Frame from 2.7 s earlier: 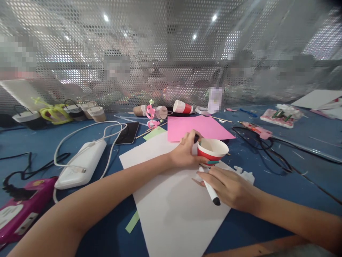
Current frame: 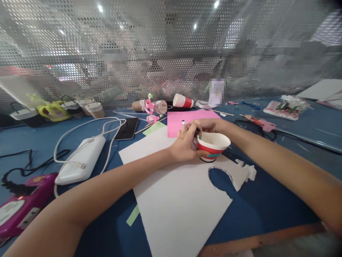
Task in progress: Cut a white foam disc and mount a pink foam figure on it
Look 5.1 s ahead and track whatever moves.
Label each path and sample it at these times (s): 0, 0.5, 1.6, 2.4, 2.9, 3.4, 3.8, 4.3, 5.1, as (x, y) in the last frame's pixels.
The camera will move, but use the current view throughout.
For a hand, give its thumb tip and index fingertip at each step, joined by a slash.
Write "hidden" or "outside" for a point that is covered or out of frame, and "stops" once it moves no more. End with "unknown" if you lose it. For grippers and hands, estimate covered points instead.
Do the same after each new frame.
white marker pen: (184, 124) (181, 126) (190, 123) (200, 123) (197, 145) (193, 184) (190, 174) (192, 169) (205, 173)
right hand: (195, 136)/(187, 135) (197, 137)/(185, 137) (192, 134)/(193, 133) (198, 131)/(202, 131) unknown

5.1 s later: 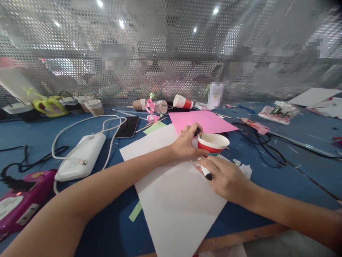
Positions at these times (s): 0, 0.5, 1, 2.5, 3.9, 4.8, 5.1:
red and white paper cup: (213, 145) (213, 146) (207, 130) (137, 105) stops
white marker pen: (205, 171) (217, 179) (263, 122) (204, 117) (196, 135) (220, 116) (218, 118)
black marker cap: (197, 132) (197, 131) (187, 122) hidden (185, 128) hidden hidden
large white foam sheet: (176, 188) (176, 188) (176, 188) (176, 188) (176, 188) (182, 174) (184, 174)
left hand: (208, 154)/(203, 135) (210, 154)/(202, 135) (205, 140)/(194, 123) (158, 114)/(157, 110) (184, 124)/(179, 132) (152, 148)/(151, 133) (154, 145)/(149, 139)
right hand: (206, 168)/(198, 170) (214, 175)/(204, 174) (241, 122)/(236, 126) (211, 115)/(204, 115) (197, 135)/(195, 139) (220, 117)/(223, 119) (219, 120)/(221, 120)

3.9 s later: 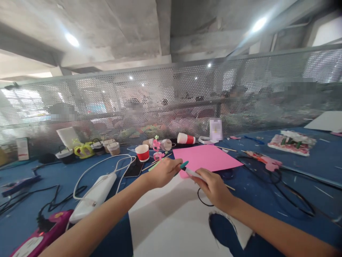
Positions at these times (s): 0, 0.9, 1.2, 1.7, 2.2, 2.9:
white marker pen: (194, 175) (226, 150) (225, 152) hidden hidden hidden
large white foam sheet: (181, 218) (189, 222) (190, 222) (181, 214) (162, 134) (164, 148)
bright pink sheet: (204, 158) (204, 158) (204, 158) (204, 158) (215, 156) (216, 147)
left hand: (182, 165)/(179, 172) (157, 188)/(159, 171) (159, 184)/(155, 177) (153, 168)/(160, 163) (126, 127)/(132, 131) (136, 132)/(136, 133)
right hand: (195, 176)/(195, 180) (225, 152)/(230, 153) (225, 154)/(229, 154) (223, 151)/(232, 150) (216, 160)/(221, 165) (211, 157)/(214, 161)

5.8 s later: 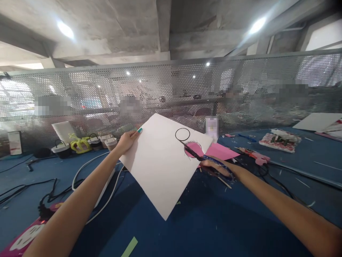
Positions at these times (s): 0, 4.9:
large white foam sheet: (163, 158) (147, 142)
blue-handled scissors: (206, 161) (233, 142)
left hand: (140, 131)/(140, 135) (121, 126)/(120, 130)
right hand: (195, 163)/(206, 170) (236, 131)/(235, 150)

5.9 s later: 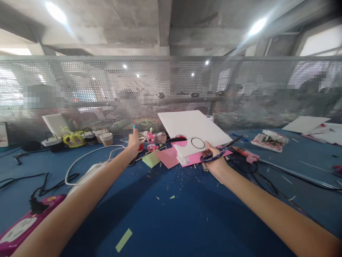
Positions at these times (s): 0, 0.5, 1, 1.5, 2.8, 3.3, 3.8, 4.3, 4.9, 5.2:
large white foam sheet: (193, 131) (194, 132) (179, 107) (178, 110) (186, 109) (186, 107) (186, 106) (187, 103) (190, 112) (188, 111)
blue-handled scissors: (218, 153) (211, 154) (198, 152) (195, 154) (199, 153) stops
left hand: (138, 129)/(148, 135) (177, 158)/(174, 150) (159, 139)/(156, 133) (158, 136)/(156, 132) (167, 142)/(165, 136) (167, 141)/(165, 136) (167, 142)/(165, 136) (166, 143)/(165, 138) stops
right hand: (203, 141)/(208, 145) (196, 148)/(205, 152) (193, 148)/(191, 162) (187, 152)/(189, 164) (192, 150)/(196, 162) (191, 150)/(199, 166) (191, 151)/(199, 166) (191, 151)/(200, 165) (195, 145)/(197, 160) (193, 148)/(197, 161)

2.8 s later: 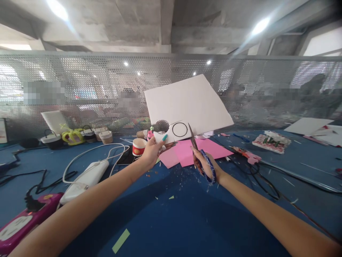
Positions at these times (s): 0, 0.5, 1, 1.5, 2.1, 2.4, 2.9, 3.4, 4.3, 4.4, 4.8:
large white foam sheet: (187, 107) (187, 106) (187, 104) (187, 102) (191, 111) (189, 110) (189, 107) (191, 104) (193, 106) (193, 107) (192, 112)

